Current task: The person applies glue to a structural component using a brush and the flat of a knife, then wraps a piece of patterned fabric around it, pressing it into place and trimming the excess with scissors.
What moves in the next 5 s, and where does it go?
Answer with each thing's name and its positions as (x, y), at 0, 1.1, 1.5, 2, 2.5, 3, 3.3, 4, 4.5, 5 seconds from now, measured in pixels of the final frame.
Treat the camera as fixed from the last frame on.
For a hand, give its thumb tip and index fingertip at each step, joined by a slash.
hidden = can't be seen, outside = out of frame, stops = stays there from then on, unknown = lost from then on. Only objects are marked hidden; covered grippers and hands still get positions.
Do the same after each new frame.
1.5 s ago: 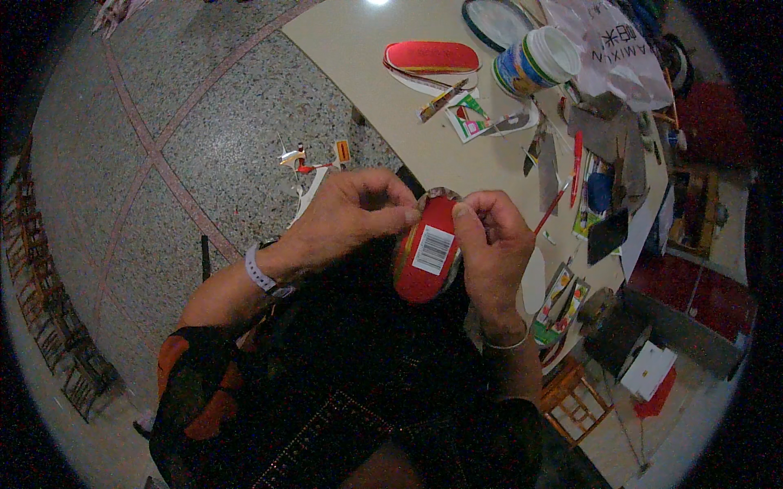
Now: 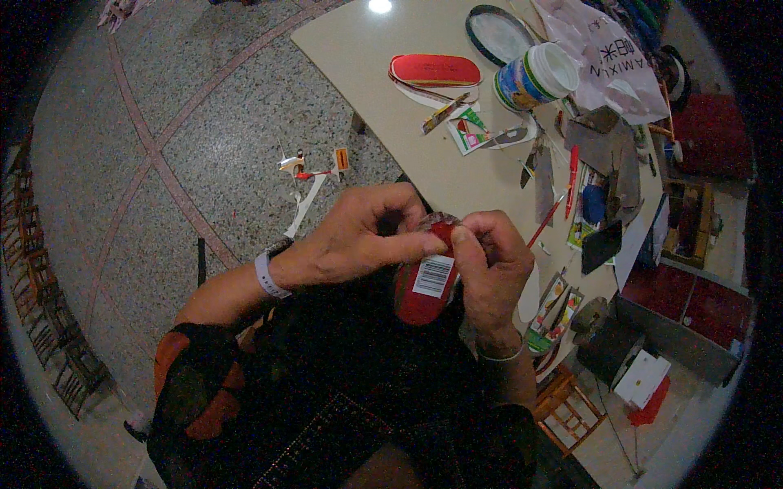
red cardboard sole with patterned fabric upper: (427, 270) (450, 245) (451, 249) (433, 267) (440, 255) (442, 256) (440, 256) (443, 254) (445, 260) (447, 263)
left hand: (432, 228)/(412, 235) (416, 267)/(411, 268) (410, 261)/(403, 253) (397, 262)/(386, 255) (407, 234)/(398, 225) (412, 235)/(428, 206) (410, 235)/(425, 219) (402, 277)/(425, 221) (400, 274)/(436, 235) (401, 278)/(437, 237)
right hand: (455, 228)/(460, 229) (487, 217)/(492, 217) (497, 225)/(499, 226) (473, 299)/(480, 217) (473, 298)/(480, 215) (475, 293)/(482, 213) (471, 294)/(482, 214) (470, 292)/(482, 213) (469, 306)/(479, 221) (471, 314)/(479, 230)

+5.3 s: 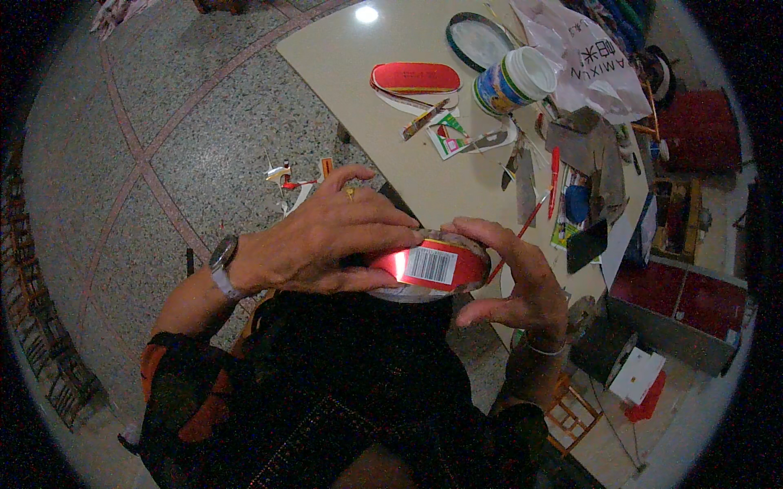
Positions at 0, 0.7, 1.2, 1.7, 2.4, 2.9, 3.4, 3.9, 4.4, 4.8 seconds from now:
red cardboard sole with patterned fabric upper: (428, 265) (425, 243) (422, 242) (427, 237) (421, 247) (417, 254) (395, 305) (381, 268) (347, 243) (343, 247)
left hand: (385, 279)/(417, 239) (395, 247)/(405, 188) (396, 245)/(408, 204) (393, 250)/(408, 191) (390, 261)/(408, 201) (388, 256)/(407, 199) (378, 262)/(413, 246) (323, 167)/(342, 145) (347, 284)/(341, 208) (335, 282)/(332, 232)
right hand: (457, 326)/(459, 229) (431, 280)/(444, 208) (431, 278)/(444, 206) (423, 267)/(442, 193) (416, 273)/(423, 211) (441, 267)/(441, 212) (428, 280)/(382, 269) (418, 287)/(406, 226) (385, 284)/(386, 224) (379, 291)/(384, 236)

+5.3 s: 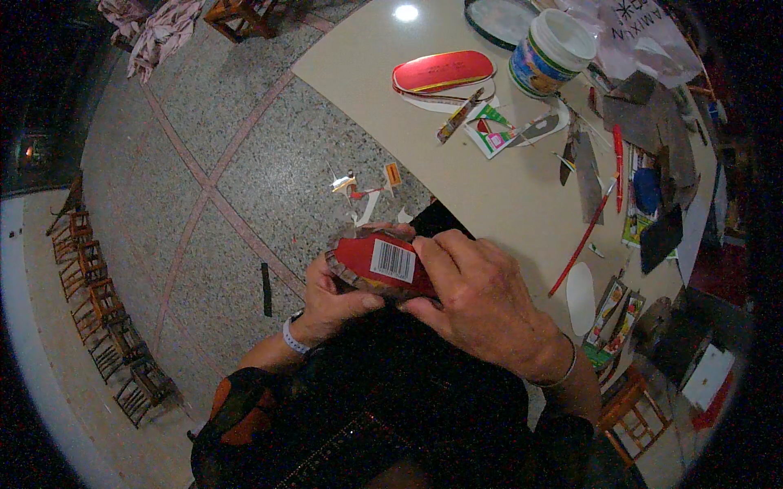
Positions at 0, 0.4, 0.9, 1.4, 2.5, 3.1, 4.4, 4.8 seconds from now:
left hand: (383, 300)/(391, 235) (382, 294)/(387, 226) (379, 293)/(383, 225) (379, 290)/(386, 226) (369, 287)/(379, 222) (365, 288)/(385, 213) (369, 302)/(386, 235) (370, 303)/(387, 236)
right hand: (422, 307)/(424, 249) (420, 304)/(421, 243) (420, 302)/(419, 240) (414, 305)/(419, 240) (401, 314)/(419, 264) (400, 315)/(402, 223) (396, 322)/(376, 243) (385, 328)/(373, 242)

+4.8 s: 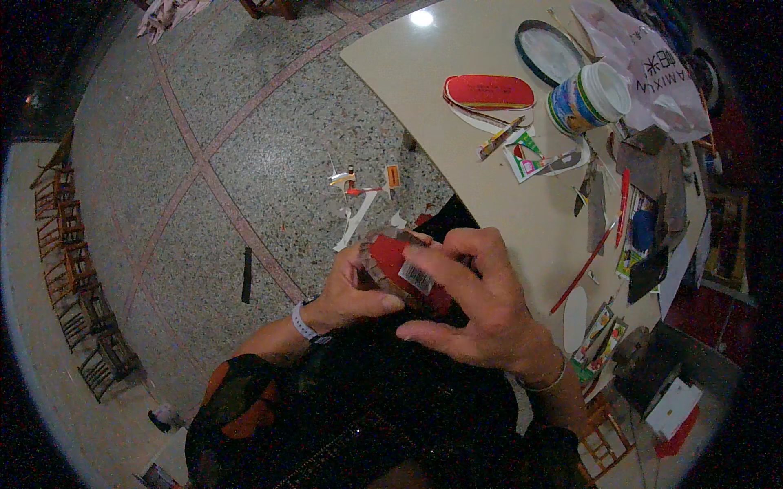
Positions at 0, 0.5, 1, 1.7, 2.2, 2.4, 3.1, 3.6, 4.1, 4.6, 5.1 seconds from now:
red cardboard sole with patterned fabric upper: (405, 271) (393, 255) (390, 263) (391, 252) (398, 252) (401, 250) (415, 239) (439, 231) (453, 240) (461, 241) (460, 243)
red-handled glue brush: (582, 270) (582, 270) (582, 270) (582, 270) (582, 270) (582, 270) (582, 270) (582, 270) (583, 265) (580, 277) (689, 150)
left hand: (399, 307)/(416, 242) (365, 265)/(397, 213) (359, 264)/(390, 215) (363, 251)/(394, 212) (369, 249)/(399, 211) (376, 253)/(402, 209) (397, 266)/(410, 207) (423, 249)/(434, 197) (436, 233)/(456, 203) (444, 240)/(461, 211) (439, 239)/(469, 215)
right hand: (413, 333)/(421, 247) (438, 307)/(457, 238) (427, 303)/(433, 258) (429, 297)/(434, 255) (424, 315)/(437, 251) (414, 318)/(444, 241) (431, 285)/(460, 222) (486, 280)/(511, 232) (583, 280)/(581, 266) (583, 290)/(586, 274) (686, 140)/(671, 129)

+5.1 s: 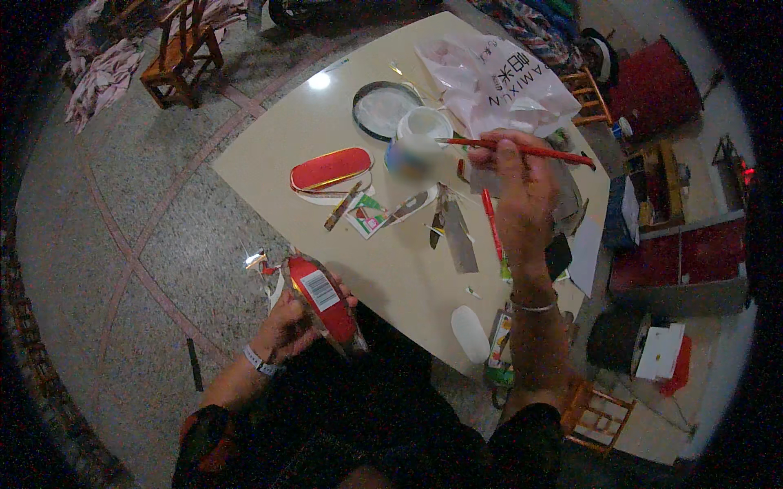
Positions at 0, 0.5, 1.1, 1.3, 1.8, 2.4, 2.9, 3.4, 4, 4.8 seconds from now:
red cardboard sole with patterned fabric upper: (323, 302) (318, 302) (317, 303) (319, 300) (321, 299) (321, 301) (321, 303) (318, 305) (317, 302) (312, 290)
red-handled glue brush: (519, 149) (515, 131) (507, 171) (437, 268) (408, 292) (406, 291) (408, 298) (432, 292) (448, 238) (415, 241)
left hand: (298, 304)/(332, 276) (291, 303)/(326, 278) (281, 300)/(331, 275) (285, 296)/(335, 271) (284, 291)/(337, 273) (286, 292)/(337, 274) (284, 292)/(335, 274) (284, 294)/(332, 274) (282, 293)/(329, 275) (286, 293)/(321, 262)
right hand: (510, 142)/(494, 139) (517, 122)/(502, 120) (535, 167)/(516, 162) (490, 244)/(471, 237) (433, 282)/(419, 274) (427, 276)/(416, 277) (429, 286)/(421, 283) (463, 274)/(454, 275) (443, 260)/(439, 232) (385, 294)/(391, 249)

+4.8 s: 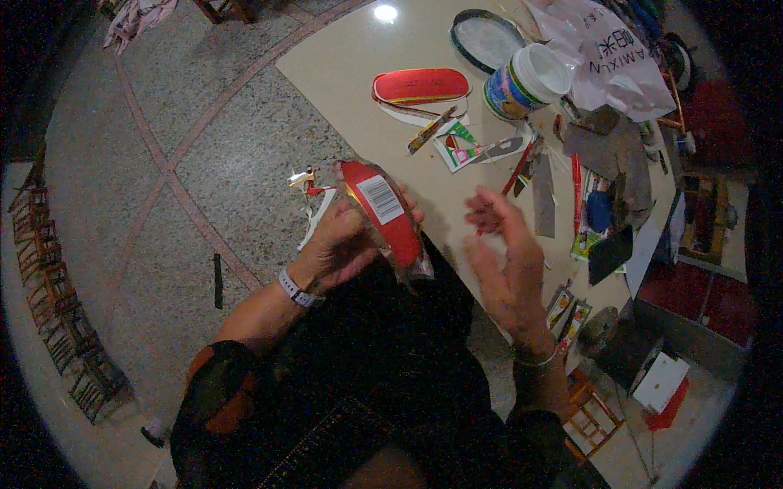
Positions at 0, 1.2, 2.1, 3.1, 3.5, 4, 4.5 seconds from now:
red cardboard sole with patterned fabric upper: (384, 218) (382, 214) (403, 250) (398, 224) (389, 226) (442, 266) (408, 308)
left hand: (354, 216)/(398, 187) (363, 227)/(392, 181) (382, 295)/(411, 209) (373, 194)/(413, 208) (362, 191)/(418, 205) (423, 305)/(440, 255) (391, 336)/(413, 298)
right hand: (467, 239)/(483, 189) (395, 264)/(424, 220) (418, 281)/(429, 235) (504, 232)/(497, 214) (500, 234)/(493, 215) (480, 292)/(491, 259) (445, 327)/(446, 314)

